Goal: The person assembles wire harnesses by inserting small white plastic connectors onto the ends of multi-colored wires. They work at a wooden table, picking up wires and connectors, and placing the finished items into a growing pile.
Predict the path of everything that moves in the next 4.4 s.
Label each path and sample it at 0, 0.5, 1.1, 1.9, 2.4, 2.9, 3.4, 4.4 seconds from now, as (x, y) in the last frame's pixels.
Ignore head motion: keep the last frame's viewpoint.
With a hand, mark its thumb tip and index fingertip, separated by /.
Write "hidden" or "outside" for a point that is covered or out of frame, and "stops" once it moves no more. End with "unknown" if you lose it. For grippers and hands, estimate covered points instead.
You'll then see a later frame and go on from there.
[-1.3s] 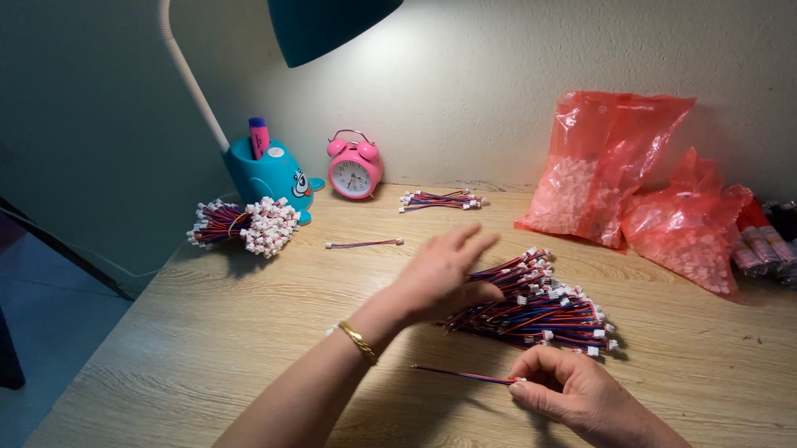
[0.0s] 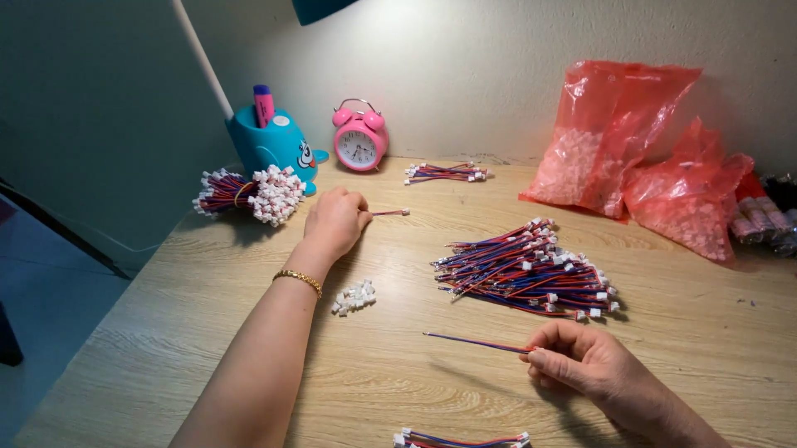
red and blue wire pair: (479, 343) (477, 338) (498, 335) (485, 353) (530, 362) (530, 365) (532, 350) (489, 342)
loose bunch of finished wire harnesses: (461, 441) (461, 441) outside (177, 387) stops
single wire harness with two white connectors: (376, 214) (361, 225) stops
left hand: (371, 214)/(364, 212) (388, 261)/(385, 245) outside/(353, 435) (447, 384)/(459, 347) (527, 364)/(525, 371) (522, 367)/(515, 374) (481, 347)/(480, 356) (479, 344)/(477, 348)
right hand: (531, 356)/(529, 358) (527, 356)/(525, 354) (557, 355)/(548, 349) (535, 370)/(534, 373) (532, 370)/(530, 369) (536, 358)/(531, 371) (584, 353)/(585, 369) (499, 342)/(511, 360)

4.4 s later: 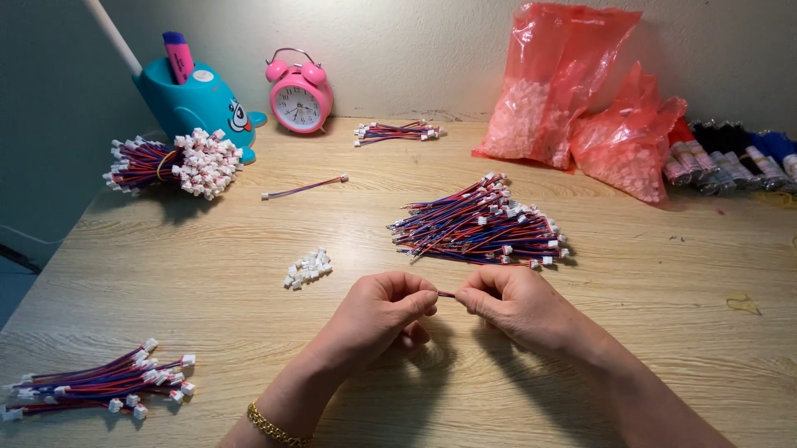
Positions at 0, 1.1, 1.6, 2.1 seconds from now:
left hand: (436, 298)/(435, 302) (435, 288)/(435, 298) (437, 287)/(434, 298) (434, 286)/(432, 269)
right hand: (456, 294)/(468, 310) (456, 282)/(463, 301) (452, 289)/(455, 309) (453, 288)/(456, 299)

